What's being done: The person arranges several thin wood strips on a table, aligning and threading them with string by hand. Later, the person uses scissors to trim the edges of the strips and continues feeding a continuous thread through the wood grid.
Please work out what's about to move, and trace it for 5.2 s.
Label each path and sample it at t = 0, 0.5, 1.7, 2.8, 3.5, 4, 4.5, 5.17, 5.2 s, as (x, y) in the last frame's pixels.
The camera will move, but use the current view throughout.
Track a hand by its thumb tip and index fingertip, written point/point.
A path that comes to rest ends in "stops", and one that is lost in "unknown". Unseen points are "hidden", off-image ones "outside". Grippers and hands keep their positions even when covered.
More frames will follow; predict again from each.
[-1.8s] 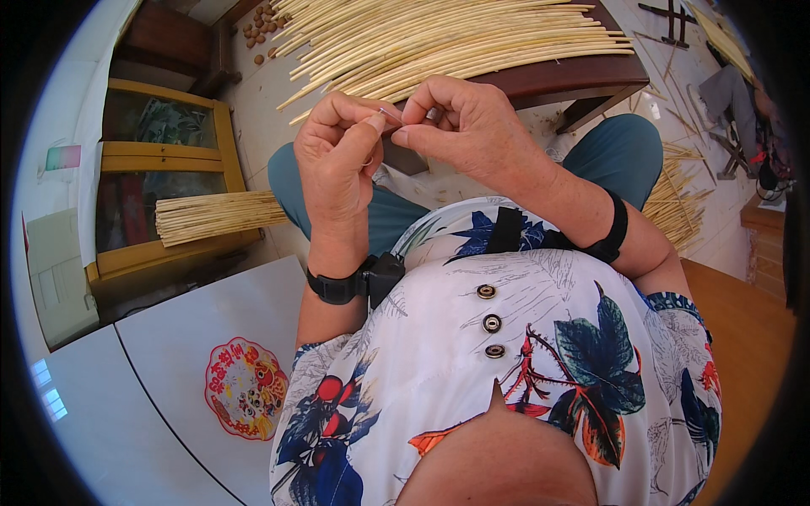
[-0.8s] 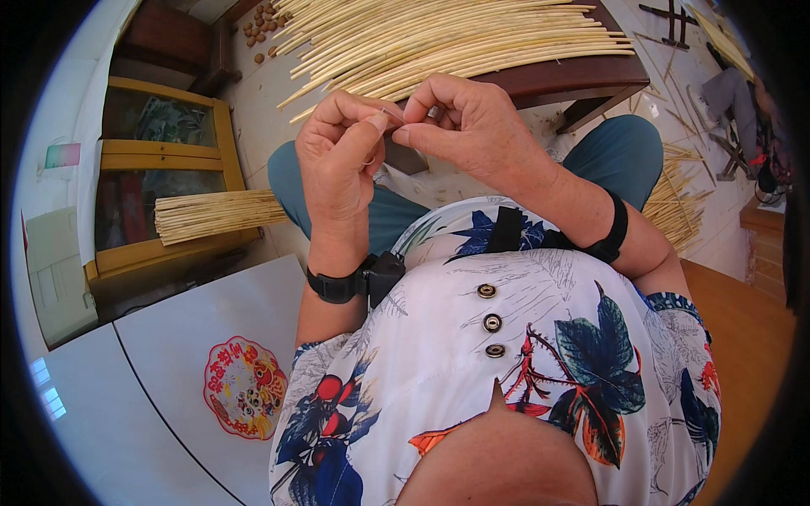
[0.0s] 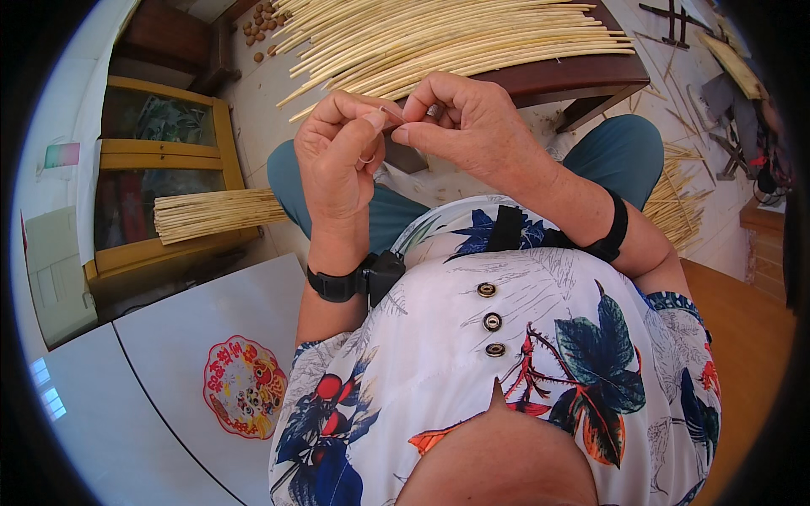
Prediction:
white thread: (383, 114) hidden (305, 172) (305, 197) stops
left hand: (372, 114)/(371, 118) (404, 124)/(402, 126) (272, 144)/(277, 148) (273, 149)/(277, 158) (273, 150)/(278, 158) (275, 153)/(277, 161) (275, 155)/(278, 160) (277, 151)/(281, 151) (277, 151)/(281, 151)
right hand: (404, 136)/(413, 126) (409, 113)/(415, 108) (303, 156)/(319, 152) (310, 164)/(321, 155) (311, 165)/(323, 153) (311, 166)/(323, 156) (312, 166)/(324, 156) (316, 159)/(324, 144) (316, 159)/(324, 144)

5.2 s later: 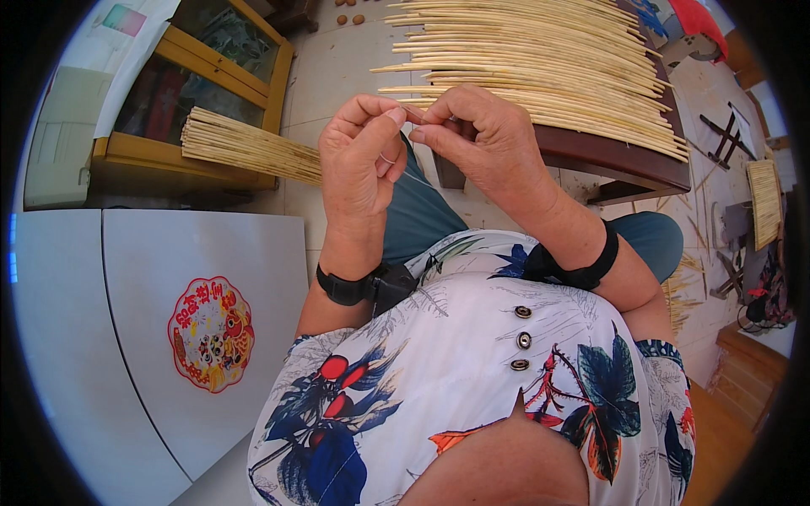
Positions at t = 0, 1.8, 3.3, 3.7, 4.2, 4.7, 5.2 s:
left hand: (393, 111)/(397, 113) (391, 112)/(395, 115) (379, 119)/(381, 124) (383, 124)/(385, 131) stops
right hand: (425, 137)/(438, 128) (420, 136)/(438, 131) (411, 138)/(429, 136) (413, 149)/(430, 141) (410, 155)/(425, 142) stops

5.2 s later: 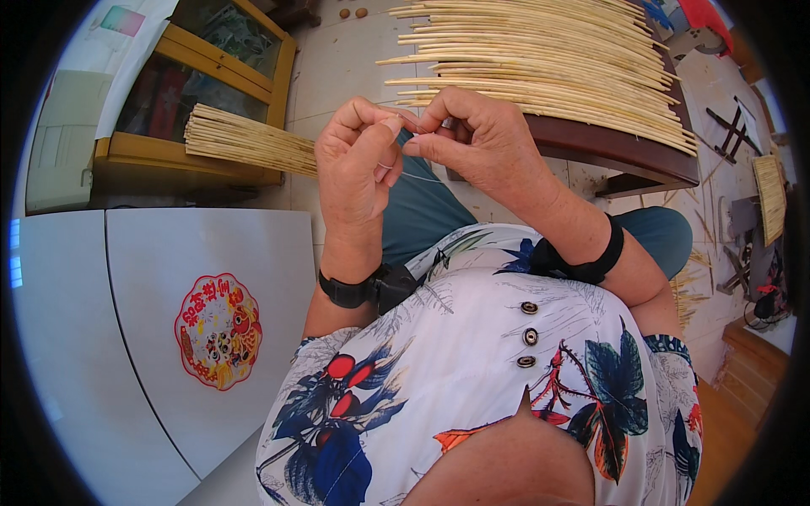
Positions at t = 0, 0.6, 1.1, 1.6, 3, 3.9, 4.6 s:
white thread: (400, 172) (401, 172) (401, 170) (403, 128) (574, 109) (587, 126) (557, 136)
sewing needle: (401, 115) hidden hidden (388, 102) (480, 79) hidden (506, 73)
left hand: (388, 120)/(391, 127) (389, 118)/(391, 125) (391, 115)/(396, 120) (372, 99)/(376, 96) (463, 73)/(474, 75) (464, 78)/(472, 77) (488, 67)/(495, 64)

